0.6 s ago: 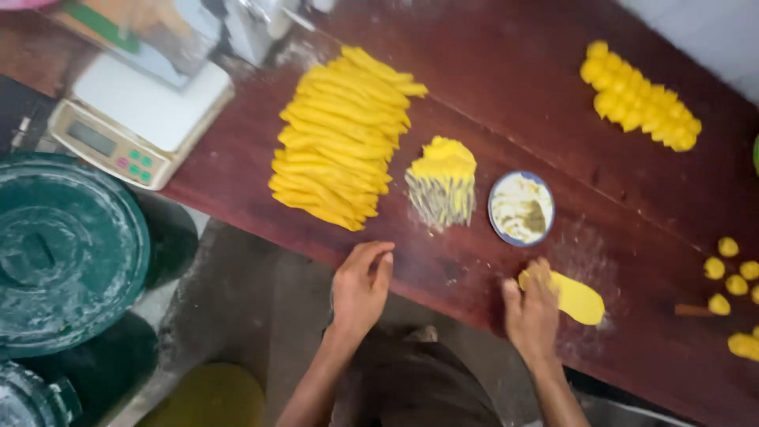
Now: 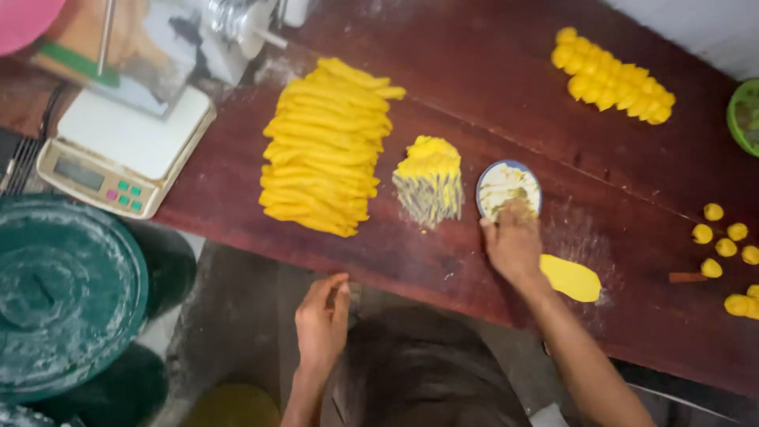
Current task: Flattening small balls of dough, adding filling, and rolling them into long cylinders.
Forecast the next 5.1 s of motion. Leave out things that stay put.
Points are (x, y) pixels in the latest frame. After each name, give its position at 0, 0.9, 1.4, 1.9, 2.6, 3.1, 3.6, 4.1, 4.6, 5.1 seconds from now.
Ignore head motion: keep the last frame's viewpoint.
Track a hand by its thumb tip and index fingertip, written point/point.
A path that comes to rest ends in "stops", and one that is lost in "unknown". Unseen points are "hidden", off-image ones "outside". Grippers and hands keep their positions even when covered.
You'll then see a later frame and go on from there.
yellow dough piece: (566, 278) (566, 278) (566, 278) (566, 278) (566, 278) (535, 268) (567, 279) (545, 275) (550, 278) (548, 286)
left hand: (344, 289)/(345, 277) (451, 325)/(454, 314) (473, 301)/(476, 290) (480, 281)/(485, 270) (529, 281)/(529, 272) (496, 252)/(497, 242) (515, 265)/(517, 260) (530, 285)/(538, 242) (528, 264)/(534, 222) (519, 284)/(528, 257)
right hand: (489, 220)/(510, 203) (564, 247)/(551, 242) (524, 280)/(529, 261) (529, 304)/(554, 271) (504, 315)/(534, 283) (554, 265)/(557, 259) (578, 294)/(584, 288) (530, 281)/(561, 237) (527, 262)/(559, 223) (525, 290)/(545, 263)

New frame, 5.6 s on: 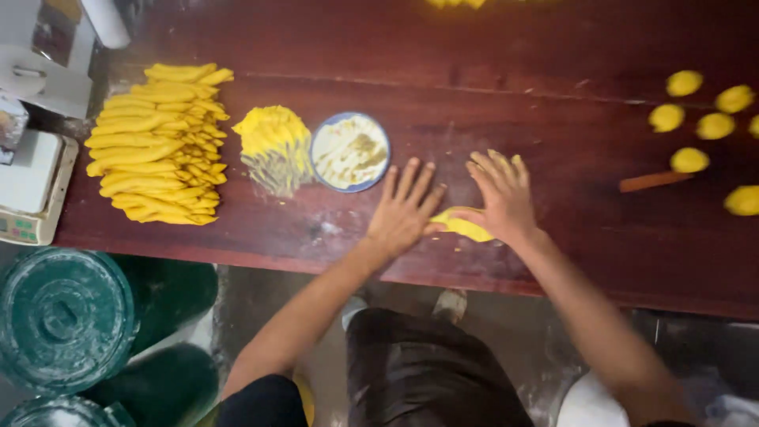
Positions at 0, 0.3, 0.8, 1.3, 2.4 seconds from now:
yellow dough piece: (460, 224) (447, 244) (460, 247) (335, 201) hidden
left hand: (449, 230)/(444, 187) (437, 240)/(428, 204) (445, 270)/(440, 235) (305, 231)/(305, 207) (346, 58)/(336, 42)
right hand: (453, 217)/(468, 169) (452, 250)/(458, 208) (475, 251)/(479, 229) (361, 213)/(354, 189) (575, 254)/(576, 249)

